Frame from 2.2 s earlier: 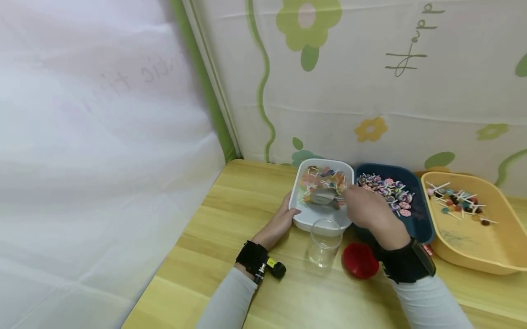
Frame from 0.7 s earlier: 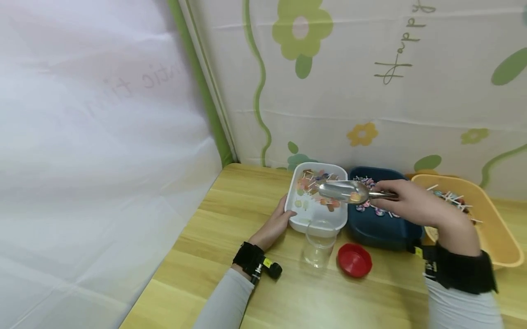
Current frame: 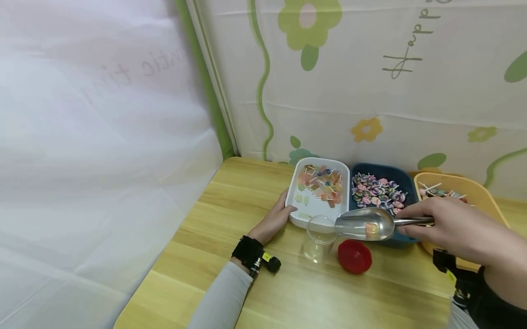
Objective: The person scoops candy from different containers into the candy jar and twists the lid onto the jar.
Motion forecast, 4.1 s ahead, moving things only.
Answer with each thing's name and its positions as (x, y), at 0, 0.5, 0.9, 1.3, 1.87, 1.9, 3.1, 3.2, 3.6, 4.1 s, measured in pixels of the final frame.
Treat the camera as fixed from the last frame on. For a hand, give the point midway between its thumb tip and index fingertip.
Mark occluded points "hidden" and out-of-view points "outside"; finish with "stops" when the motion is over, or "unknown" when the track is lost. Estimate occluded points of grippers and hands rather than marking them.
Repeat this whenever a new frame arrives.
metal candy scoop: (368, 224) (367, 225) (364, 208) (340, 200) (327, 199) (326, 199) (312, 198) (312, 198) (314, 199) (334, 198)
right hand: (397, 227) (397, 228) (393, 213) (364, 206) (351, 202) (350, 202) (333, 203) (332, 204) (335, 203) (354, 200)

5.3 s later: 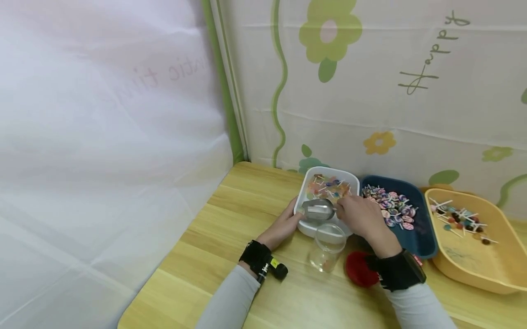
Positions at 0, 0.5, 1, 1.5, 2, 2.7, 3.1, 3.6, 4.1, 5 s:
metal candy scoop: (319, 210) (321, 205) (341, 184) (375, 193) (377, 233) (377, 234) (376, 192) (343, 212) (331, 203) (325, 196)
right hand: (343, 214) (345, 206) (368, 197) (415, 206) (412, 231) (411, 229) (403, 203) (359, 214) (350, 214) (343, 210)

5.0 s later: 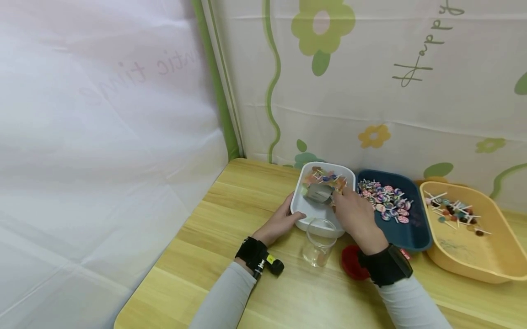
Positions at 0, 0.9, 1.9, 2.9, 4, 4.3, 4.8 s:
metal candy scoop: (320, 192) (319, 196) (332, 183) (361, 225) (362, 233) (362, 233) (364, 216)
right hand: (338, 205) (337, 202) (363, 194) (398, 228) (398, 235) (398, 235) (402, 222)

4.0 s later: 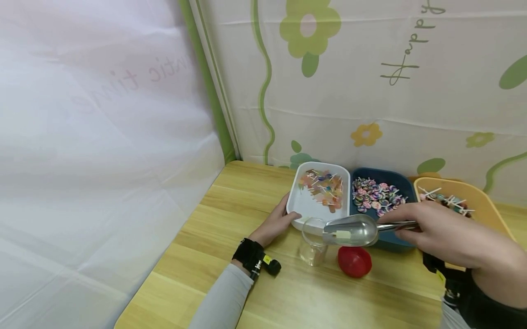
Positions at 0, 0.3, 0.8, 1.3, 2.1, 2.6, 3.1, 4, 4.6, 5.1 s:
metal candy scoop: (353, 230) (353, 230) (355, 214) (348, 200) (333, 213) (330, 202) (321, 196) (310, 205) (329, 210) (310, 213)
right hand: (388, 231) (388, 231) (391, 218) (374, 208) (345, 214) (343, 205) (334, 206) (330, 212) (343, 211) (326, 218)

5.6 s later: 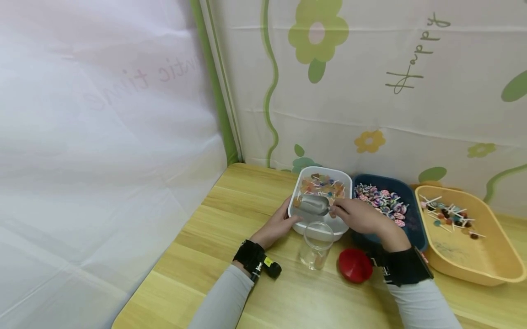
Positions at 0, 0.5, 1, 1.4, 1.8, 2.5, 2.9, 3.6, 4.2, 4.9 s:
metal candy scoop: (315, 205) (326, 177) (343, 170) (353, 181) (360, 205) (359, 232) (365, 227) (358, 208) (337, 209) (327, 200)
right hand: (334, 214) (348, 193) (369, 188) (384, 196) (395, 214) (389, 234) (397, 229) (385, 217) (351, 211) (338, 209)

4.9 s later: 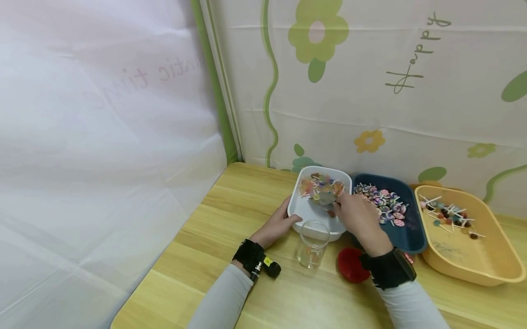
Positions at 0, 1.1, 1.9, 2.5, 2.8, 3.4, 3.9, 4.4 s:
metal candy scoop: (326, 199) (317, 196) (313, 201) (314, 200) (316, 198) (320, 184) (340, 172) (358, 187)
right hand: (337, 209) (331, 209) (328, 211) (334, 209) (336, 208) (344, 198) (370, 190) (397, 200)

